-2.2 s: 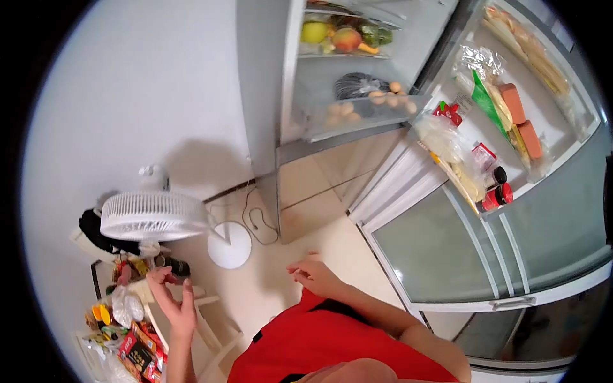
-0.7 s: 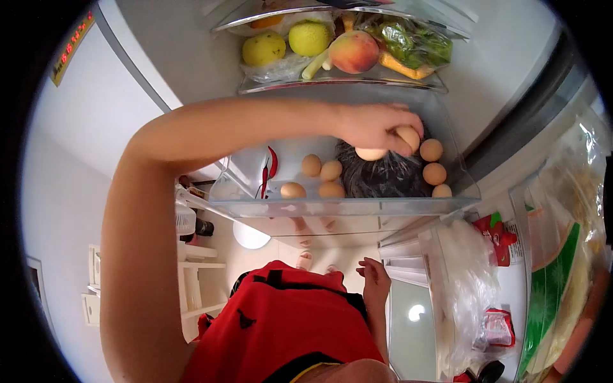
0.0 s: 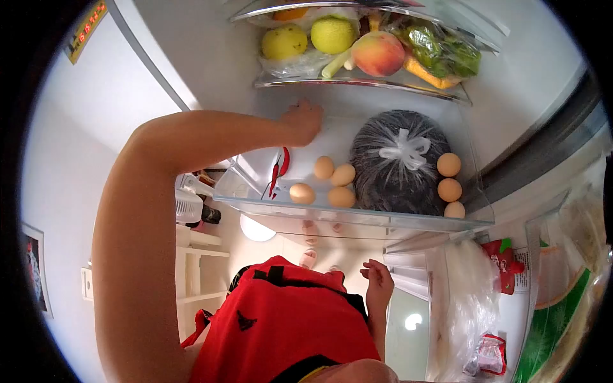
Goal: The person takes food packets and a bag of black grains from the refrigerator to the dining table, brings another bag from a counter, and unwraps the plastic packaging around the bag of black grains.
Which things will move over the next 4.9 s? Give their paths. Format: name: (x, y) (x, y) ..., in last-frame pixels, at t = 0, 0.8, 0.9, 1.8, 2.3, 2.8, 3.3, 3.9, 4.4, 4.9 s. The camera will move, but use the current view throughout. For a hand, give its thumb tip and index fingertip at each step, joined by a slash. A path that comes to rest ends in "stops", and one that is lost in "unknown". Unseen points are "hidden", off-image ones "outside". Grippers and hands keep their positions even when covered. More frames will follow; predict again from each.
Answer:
brown egg: (449, 165) (449, 165) (449, 165) (450, 165) (411, 128) (347, 147) (292, 166) stops
brown egg: (450, 190) (450, 190) (450, 190) (450, 190) (450, 190) (450, 190) (450, 190) (459, 177) hidden hidden
left hand: (317, 130)/(314, 115) (314, 130)/(300, 124) (310, 137)/(296, 126) (444, 170)/(452, 151) (408, 138)/(409, 118) (293, 175)/(298, 154) (316, 159)/(313, 149) (449, 183)/(447, 169) (317, 130)/(318, 127) (314, 126)/(315, 123)
right hand: (372, 267)/(369, 261) (377, 270)/(374, 264) (376, 269)/(373, 263) (376, 271)/(374, 264) (378, 272)/(377, 265) (372, 261)/(369, 256) (376, 268)/(375, 262) (382, 275)/(380, 268) (374, 262)/(372, 255) (376, 266)/(375, 259)

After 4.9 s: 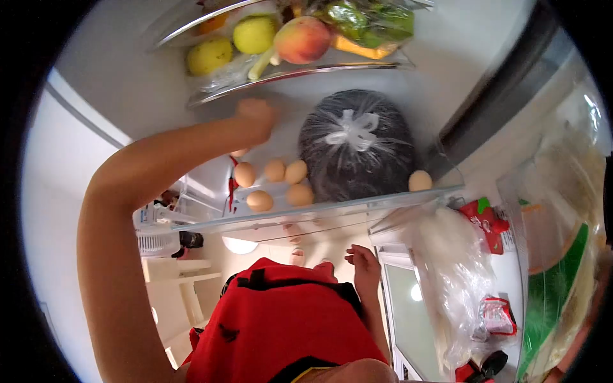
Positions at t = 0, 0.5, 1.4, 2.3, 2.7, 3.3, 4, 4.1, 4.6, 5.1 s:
brown egg: (420, 181) (420, 180) hidden hidden (266, 140) stops
brown egg: (296, 171) (296, 171) (296, 171) (296, 171) (295, 170) hidden hidden hidden hidden (270, 179)
brown egg: (300, 195) (300, 195) (300, 195) (300, 195) (300, 195) (300, 195) (300, 191) (294, 193) (277, 194) (277, 194)
left hand: (257, 130)/(258, 127) (406, 183)/(426, 178) (275, 155)/(272, 135) (285, 158)/(286, 148) (291, 181)/(290, 164) (273, 180)/(269, 167) (298, 200)/(296, 189) (291, 201)/(291, 189) (317, 161)/(318, 145) (366, 146)/(352, 127)
right hand: (356, 253)/(353, 246) (362, 263)/(360, 256) (351, 257)/(348, 250) (344, 258)/(341, 253) (341, 253)/(338, 247) (343, 248)/(339, 243) (344, 250)/(340, 245) (344, 249)/(341, 244) (346, 247)/(342, 242) (354, 252)/(350, 246)

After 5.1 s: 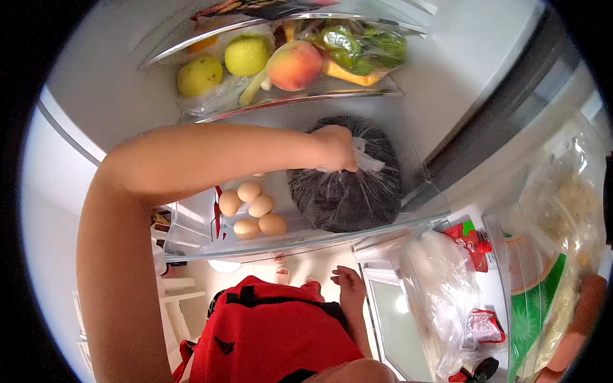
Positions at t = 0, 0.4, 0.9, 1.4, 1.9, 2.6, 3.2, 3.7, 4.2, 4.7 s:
knotted bag of black grains: (346, 177) (347, 180) (318, 166) (258, 119) (185, 335) outside outside outside outside outside
left hand: (354, 173)/(340, 154) (344, 161)/(347, 150) (321, 104)/(330, 96) (169, 53)/(135, 15) (116, 370)/(107, 369) outside outside outside outside outside
right hand: (342, 273)/(339, 268) (350, 276)/(346, 269) (352, 278)/(349, 271) (329, 287)/(324, 280) (230, 311)/(191, 303) outside outside outside outside outside

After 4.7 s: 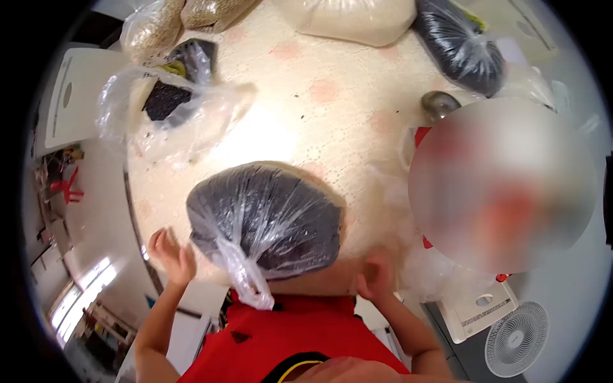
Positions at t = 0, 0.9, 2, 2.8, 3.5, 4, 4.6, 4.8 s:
metal ladle: (440, 107) (440, 107) (440, 107) (440, 107) (440, 107) (440, 107) (440, 107) (452, 120)
red and black seasoning packet: (449, 187) (449, 187) (449, 187) (449, 187) (449, 187) (449, 187) (449, 187) (452, 169)
left hand: (181, 247)/(163, 230) (173, 266)/(170, 259) (182, 269)/(177, 262) (242, 286)/(228, 286) (233, 319)/(229, 325) (226, 322)/(220, 328) (250, 338)/(240, 339) (256, 341)/(245, 343)
right hand: (355, 275)/(367, 263) (273, 276)/(276, 274) (275, 235)/(279, 226) (289, 332)/(286, 328) (359, 316)/(359, 322) (424, 308)/(426, 301) (431, 233)/(452, 211) (443, 229)/(447, 208)

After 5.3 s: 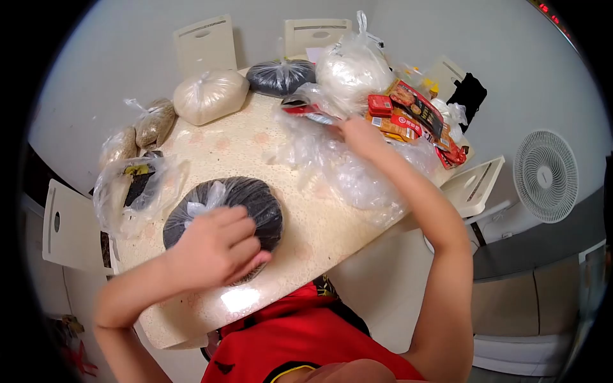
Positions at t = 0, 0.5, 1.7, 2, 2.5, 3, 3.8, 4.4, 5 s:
metal ladle: (308, 107) (354, 66) (470, 136) (460, 126) (259, 117) (243, 152) (279, 166) (279, 166) (295, 126)
red and black seasoning packet: (312, 114) (352, 100) (422, 103) (417, 104) stops
small clear plastic bag: hidden (314, 111) (314, 111) (314, 111) (314, 111) (298, 109) (291, 107) (238, 97) (255, 137)
left hand: (261, 256)/(241, 252) (321, 137)/(307, 122) (416, 101)/(417, 102) (387, 76)/(381, 79) (270, 129)/(272, 137) (258, 149)/(258, 155) (249, 109)/(239, 114) (187, 136)/(202, 93) (223, 165)/(242, 146)
right hand: (343, 133)/(340, 129) (384, 100)/(375, 91) (446, 180)/(462, 164) (446, 169)/(454, 156) (280, 158)/(291, 123) (295, 108)/(303, 101) (369, 124)/(350, 111) (301, 147)/(305, 124) (297, 156)/(314, 128)

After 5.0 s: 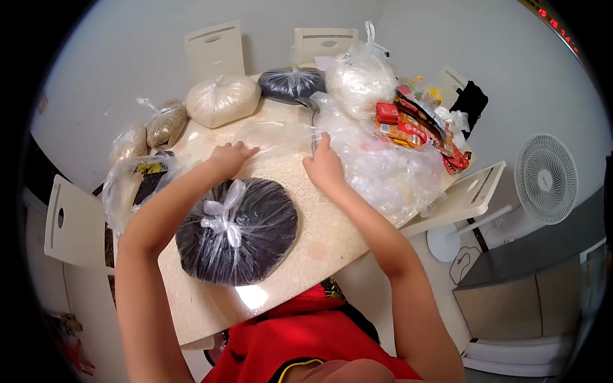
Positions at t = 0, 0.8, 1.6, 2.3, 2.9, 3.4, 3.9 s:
metal ladle: (313, 129) (291, 151) (284, 151) stops
small clear plastic bag: (271, 140) (274, 157) (274, 157) (274, 157) (274, 157) hidden hidden
large clear plastic bag: (378, 168) (365, 162) (376, 91) (330, 74) (267, 62) (308, 105) (201, 75)
left hand: (237, 166)/(256, 148) (297, 118)/(286, 116) (307, 33)/(307, 33) (191, 30)/(197, 17) (274, 73)/(278, 54) (279, 103)/(236, 86) (193, 78)/(186, 71)
right hand: (311, 159)/(327, 133) (287, 173)/(287, 163) (337, 157)/(335, 151) (366, 155)/(380, 124) (335, 79)/(257, 95) (262, 91)/(253, 80) (239, 102)/(244, 102)

